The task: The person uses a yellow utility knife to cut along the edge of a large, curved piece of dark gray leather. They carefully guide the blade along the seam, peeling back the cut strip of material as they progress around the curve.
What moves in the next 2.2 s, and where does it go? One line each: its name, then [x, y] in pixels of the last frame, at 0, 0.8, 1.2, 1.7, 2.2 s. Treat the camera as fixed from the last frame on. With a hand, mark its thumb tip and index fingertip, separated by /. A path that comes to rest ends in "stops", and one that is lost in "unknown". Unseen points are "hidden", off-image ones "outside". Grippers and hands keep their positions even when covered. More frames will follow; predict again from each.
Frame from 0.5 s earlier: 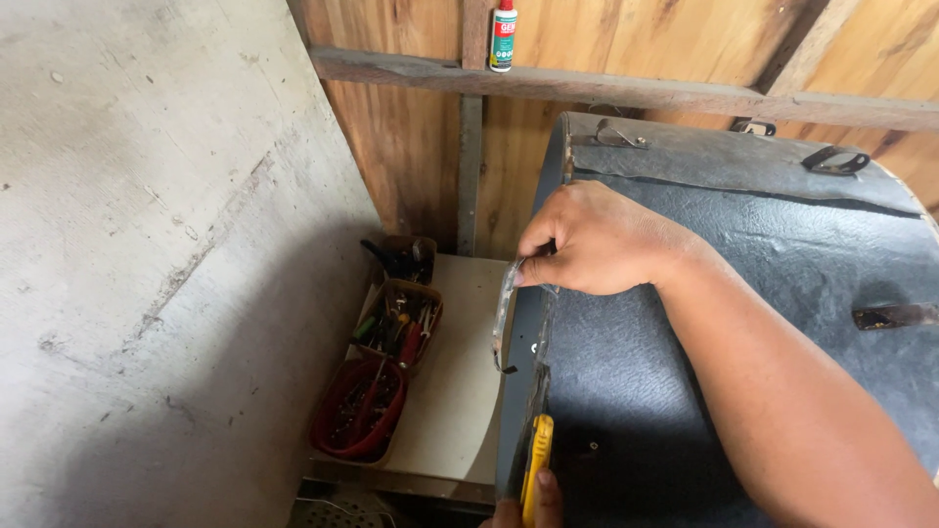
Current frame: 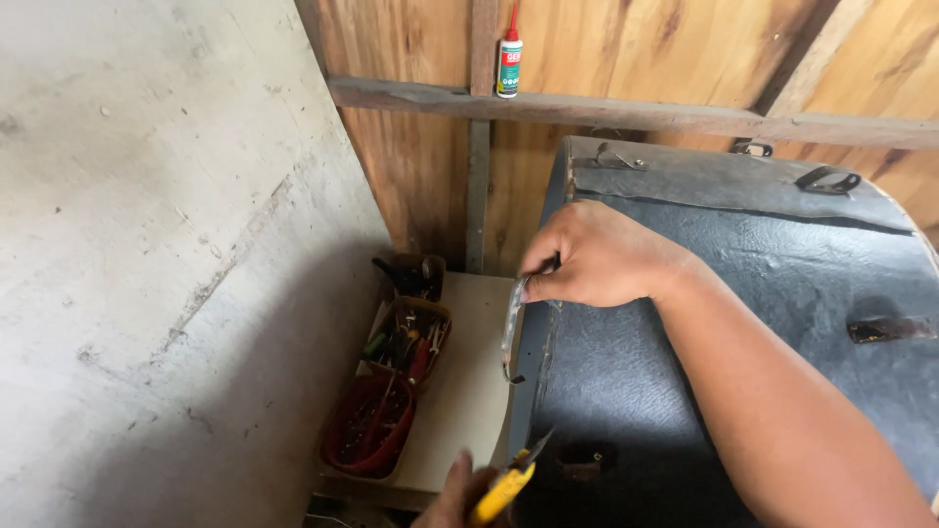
yellow utility knife: [503, 491] [471, 288] [458, 302] [395, 359] [345, 388]
thin gray leather strip: [515, 305] [506, 266] [499, 280] [442, 346] [395, 384]
left hand: [476, 447]/[511, 466] [515, 292]/[512, 298] [508, 315]/[505, 318] [444, 378]/[435, 375] [395, 393]/[396, 393]
right hand: [515, 291]/[515, 287] [515, 238]/[536, 252] [512, 242]/[545, 255] [517, 245]/[520, 249] [511, 271]/[509, 262]

